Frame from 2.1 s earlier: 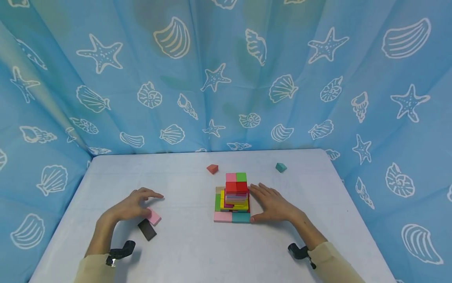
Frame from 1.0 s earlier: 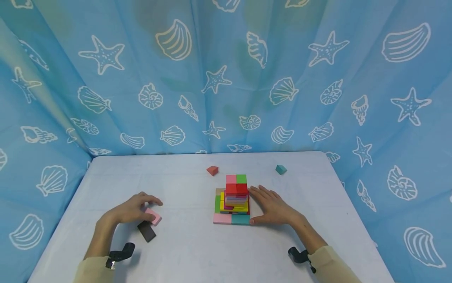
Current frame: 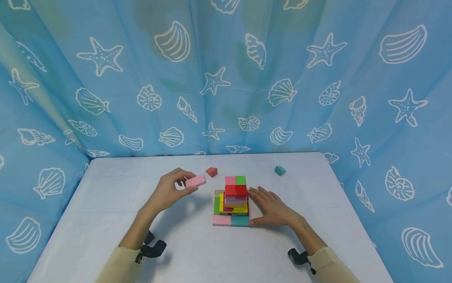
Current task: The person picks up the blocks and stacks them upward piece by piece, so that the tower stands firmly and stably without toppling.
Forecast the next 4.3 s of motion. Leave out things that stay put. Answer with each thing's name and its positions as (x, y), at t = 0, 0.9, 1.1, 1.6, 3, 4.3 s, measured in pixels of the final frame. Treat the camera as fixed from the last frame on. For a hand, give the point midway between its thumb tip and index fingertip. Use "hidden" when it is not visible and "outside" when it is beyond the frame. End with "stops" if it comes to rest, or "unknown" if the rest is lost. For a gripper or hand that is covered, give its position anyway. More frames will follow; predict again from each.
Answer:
pink rectangular block: (196, 182) (234, 179) stops
dark brown rectangular block: (150, 237) (150, 237) (150, 237) (150, 237) (150, 237) (176, 199)
left hand: (201, 182) (238, 178) (240, 178) (240, 178) (168, 223) (185, 198)

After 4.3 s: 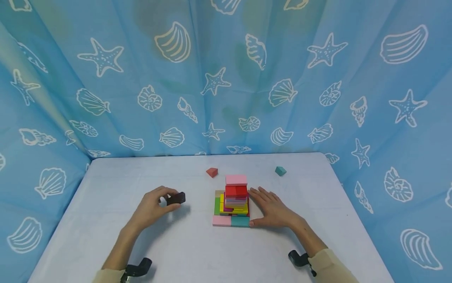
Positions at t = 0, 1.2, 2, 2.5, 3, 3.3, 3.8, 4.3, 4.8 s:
dark brown rectangular block: (176, 199) (237, 191) stops
teal triangular block: (280, 171) (280, 171) (280, 171) (280, 171) (280, 171) (280, 171) (280, 171) (271, 165) (245, 163)
left hand: (185, 198) (244, 190) (243, 188) (215, 193) (222, 202) stops

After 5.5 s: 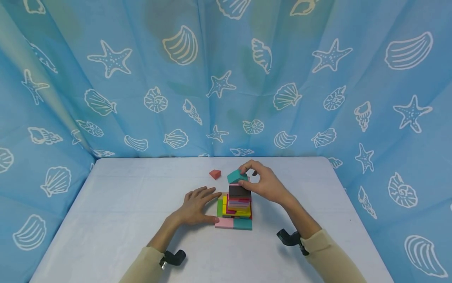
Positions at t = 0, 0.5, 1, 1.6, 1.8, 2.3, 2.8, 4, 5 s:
right hand: (243, 176) (242, 176) (243, 173) (251, 202) stops

